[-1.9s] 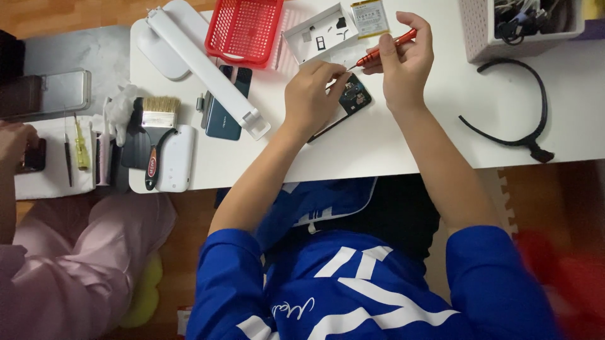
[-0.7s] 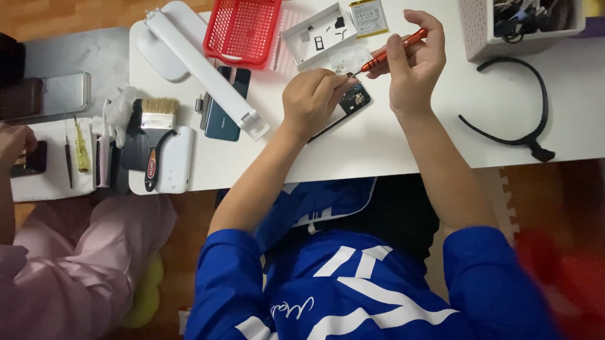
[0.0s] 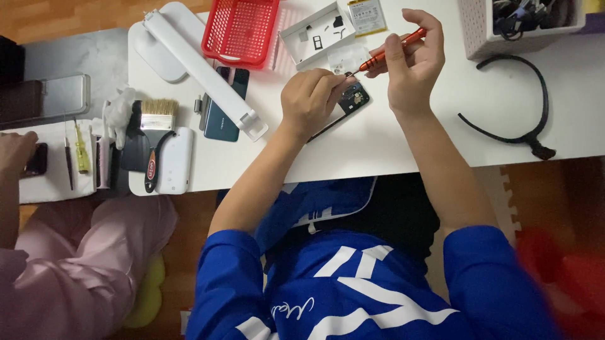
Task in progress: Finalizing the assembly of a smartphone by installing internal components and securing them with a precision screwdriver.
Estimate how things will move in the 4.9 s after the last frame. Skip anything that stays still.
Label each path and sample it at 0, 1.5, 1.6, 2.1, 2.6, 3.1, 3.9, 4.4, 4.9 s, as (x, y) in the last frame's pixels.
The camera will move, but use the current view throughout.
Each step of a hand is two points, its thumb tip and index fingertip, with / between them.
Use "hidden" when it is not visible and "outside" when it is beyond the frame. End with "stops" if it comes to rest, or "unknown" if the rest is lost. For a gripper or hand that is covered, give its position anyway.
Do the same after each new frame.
orange precision screwdriver: (384, 54) (364, 80) (364, 81) (362, 82) (357, 83) (355, 86) (356, 74) (355, 76) (358, 79)
left hand: (349, 77)/(338, 81) (340, 104)/(315, 90) stops
right hand: (393, 37)/(407, 13) (349, 74)/(347, 59) (349, 75)/(347, 59) (346, 77)/(344, 62) (348, 80)/(340, 53) (339, 81)/(331, 65) (348, 83)/(338, 50) (351, 84)/(338, 50) (341, 87)/(342, 52)

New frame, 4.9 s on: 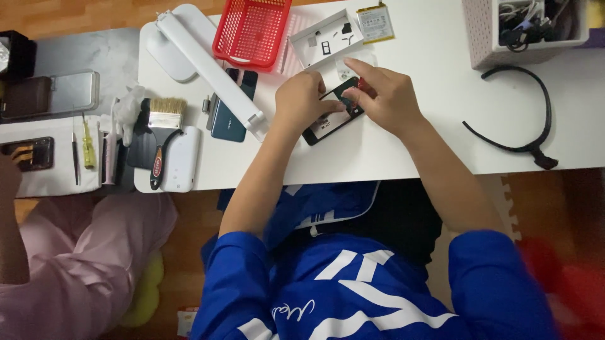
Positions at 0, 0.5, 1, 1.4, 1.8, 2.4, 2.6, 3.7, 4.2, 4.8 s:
orange precision screwdriver: (362, 85) (371, 70) (367, 64) (366, 65) (376, 60) (376, 64) (375, 64) (374, 66) (373, 66) (353, 73)
right hand: (345, 93)/(347, 59) (358, 74)/(362, 53) (363, 62)/(368, 47) (359, 65)/(364, 48) (379, 59)/(389, 28) (379, 63)/(390, 27) (377, 64)/(387, 28) (377, 64)/(384, 29) (376, 65)/(383, 30) (351, 68)/(347, 38)

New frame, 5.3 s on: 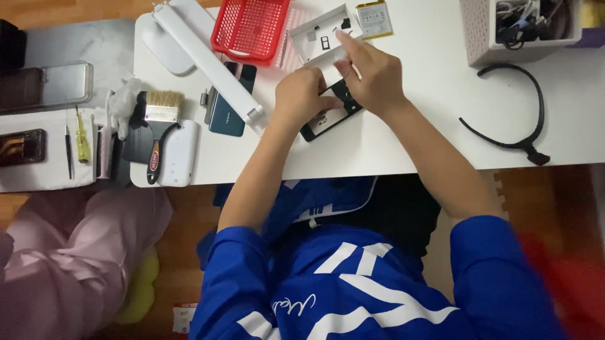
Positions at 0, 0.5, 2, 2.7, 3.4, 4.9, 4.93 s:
orange precision screwdriver: (348, 62) (344, 63) (351, 56) (371, 45) (377, 43) (395, 38) (395, 38)
left hand: (339, 106)/(320, 93) (339, 107)/(320, 93) (333, 98)/(318, 85) (304, 24)/(305, 23) (309, 45)/(310, 39) (345, 78)/(350, 73) (345, 78)/(350, 74)
right hand: (337, 58)/(339, 31) (343, 50)/(335, 25) (342, 58)/(340, 27) (353, 36)/(370, 7) (368, 27)/outside (402, 14)/outside (402, 13)/outside

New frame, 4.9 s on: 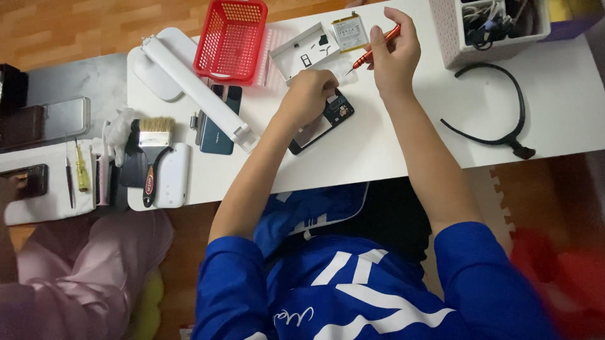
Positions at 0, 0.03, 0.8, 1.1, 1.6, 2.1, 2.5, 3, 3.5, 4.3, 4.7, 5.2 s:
orange precision screwdriver: (372, 53) (372, 53) (367, 55) (349, 61) (348, 61) (348, 63) (350, 62) (348, 70) (353, 73) (339, 81) stops
left hand: (329, 94)/(333, 89) (329, 94)/(333, 90) (342, 128)/(340, 109) (344, 122)/(341, 109) (344, 121)/(343, 108) (345, 121)/(343, 109) (342, 120)/(341, 108) (326, 103)/(317, 95) (308, 95)/(305, 86) (307, 92)/(307, 81) stops
right hand: (375, 31)/(386, 10) (375, 30)/(386, 10) (371, 31)/(380, 9) (342, 50)/(351, 27) (343, 50)/(350, 28) (342, 51)/(348, 29) (348, 46)/(356, 26) (347, 50)/(355, 27) (359, 54)/(365, 35) (334, 72)/(344, 57) stops

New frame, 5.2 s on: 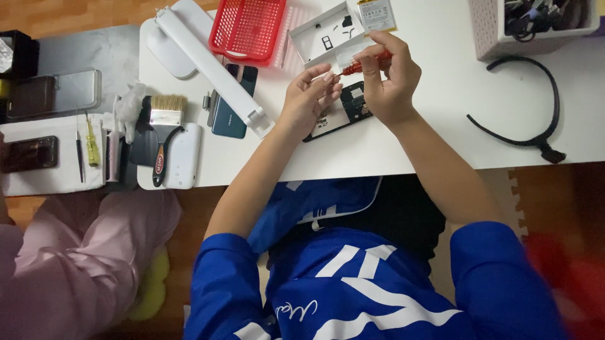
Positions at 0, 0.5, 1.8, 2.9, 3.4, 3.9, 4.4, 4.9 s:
orange precision screwdriver: (363, 64) (375, 55) (369, 63) (359, 60) (363, 60) (363, 59) (364, 58) (363, 54)
left hand: (327, 77)/(328, 67) (338, 90)/(336, 78) (357, 117)/(356, 94) stops
right hand: (360, 54)/(372, 36) (374, 36)/(381, 18) (359, 53)/(356, 43) (359, 55)/(349, 23) (348, 59)/(346, 34) (349, 62)/(348, 33) (348, 61)/(351, 40) (357, 48)/(362, 33)

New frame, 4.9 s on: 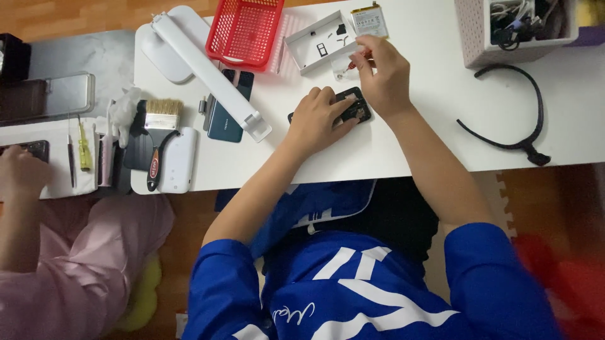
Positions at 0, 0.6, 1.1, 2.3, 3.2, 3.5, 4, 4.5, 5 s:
orange precision screwdriver: (360, 59) (360, 60) (370, 61) (369, 65) (355, 72) (353, 75) (350, 76) (353, 72) (353, 72)
left hand: (354, 119)/(352, 98) (353, 119)/(347, 104) (352, 120)/(346, 107) stops
right hand: (354, 54)/(359, 39) (353, 53)/(358, 38) (371, 47)/(376, 33) (370, 51)/(373, 38) (349, 61)/(343, 42) (337, 69)/(338, 47) (345, 69)/(337, 37) (337, 71)/(335, 52) (348, 66)/(337, 41)

